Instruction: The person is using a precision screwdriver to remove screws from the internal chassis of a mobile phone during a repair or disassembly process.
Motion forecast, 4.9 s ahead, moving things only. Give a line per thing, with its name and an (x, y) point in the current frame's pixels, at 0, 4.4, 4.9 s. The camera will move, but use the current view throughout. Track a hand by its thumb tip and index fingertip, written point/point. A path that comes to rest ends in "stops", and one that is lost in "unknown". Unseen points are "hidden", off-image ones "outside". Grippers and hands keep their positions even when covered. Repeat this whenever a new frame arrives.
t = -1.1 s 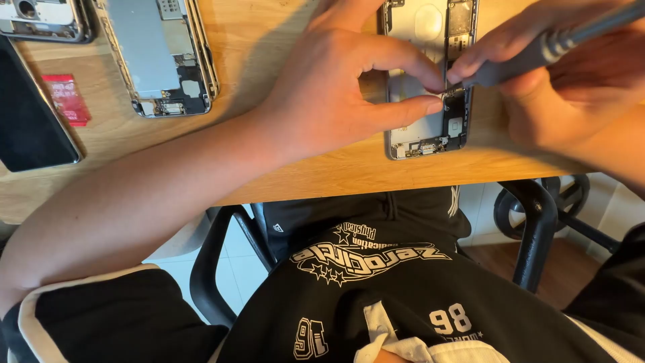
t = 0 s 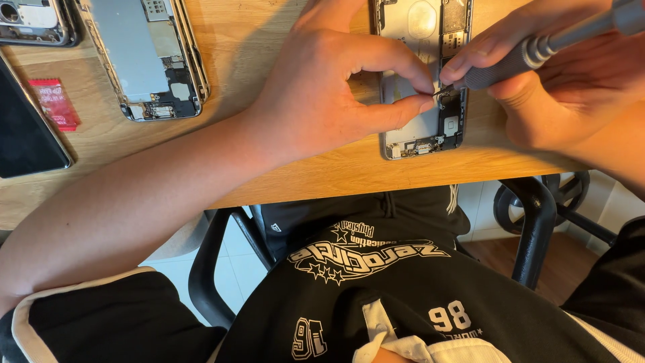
gray precision screwdriver: (536, 51) (413, 158) (443, 89)
right hand: (502, 82)/(478, 60) (420, 193)/(414, 186) (578, 17)/(575, 23)

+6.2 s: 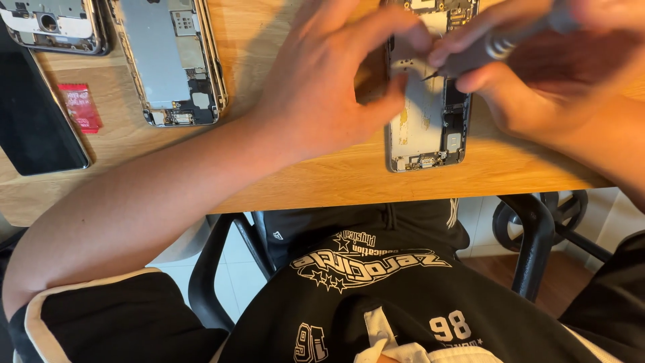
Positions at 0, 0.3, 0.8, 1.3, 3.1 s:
gray precision screwdriver: (494, 46) (507, 51) (499, 50) (507, 74) (463, 174)
left hand: (408, 81)/(416, 58) (422, 91)/(419, 72) (416, 80)/(422, 71) (420, 114)/(427, 63) (408, 108)/(420, 51)
right hand: (461, 62)/outside (466, 68)/outside (462, 81)/(569, 1) (472, 96)/(570, 29) (494, 216)/(462, 163)

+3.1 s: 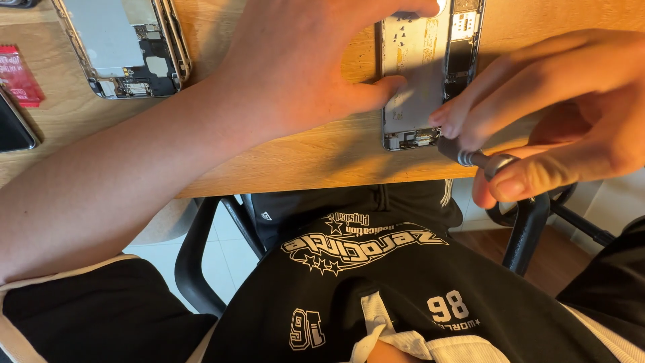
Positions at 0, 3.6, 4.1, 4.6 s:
gray precision screwdriver: (467, 156) hidden (510, 24) (493, 32)
open gray phone chassis with empty battery bay: (430, 58) (434, 45) (419, 20) (420, 24)
left hand: (405, 80)/(420, 9) (413, 161)/outside (395, 135)/outside (395, 135)/outside

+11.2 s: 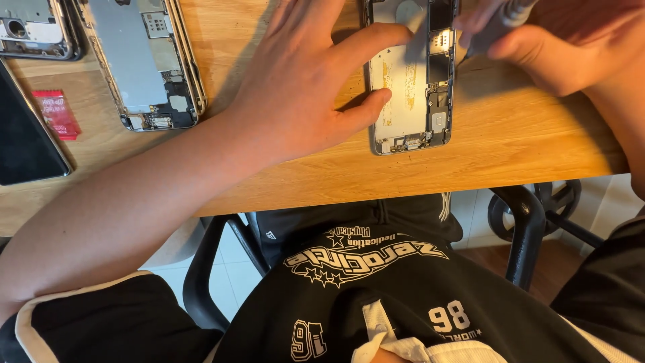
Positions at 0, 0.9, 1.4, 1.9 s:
gray precision screwdriver: (509, 15) (473, 57) (470, 66) (468, 92)
right hand: (484, 46)/(468, 40) (468, 87)/(505, 35) (463, 96)/(495, 46) (476, 101)/(472, 108)

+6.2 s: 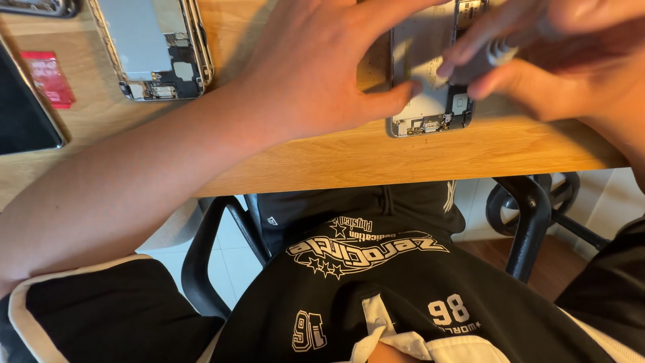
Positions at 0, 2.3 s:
gray precision screwdriver: (497, 52) (509, 148)
left hand: (418, 89)/(437, 0) (409, 100)/outside
right hand: (471, 80)/(516, 31) (520, 179)/(469, 143)

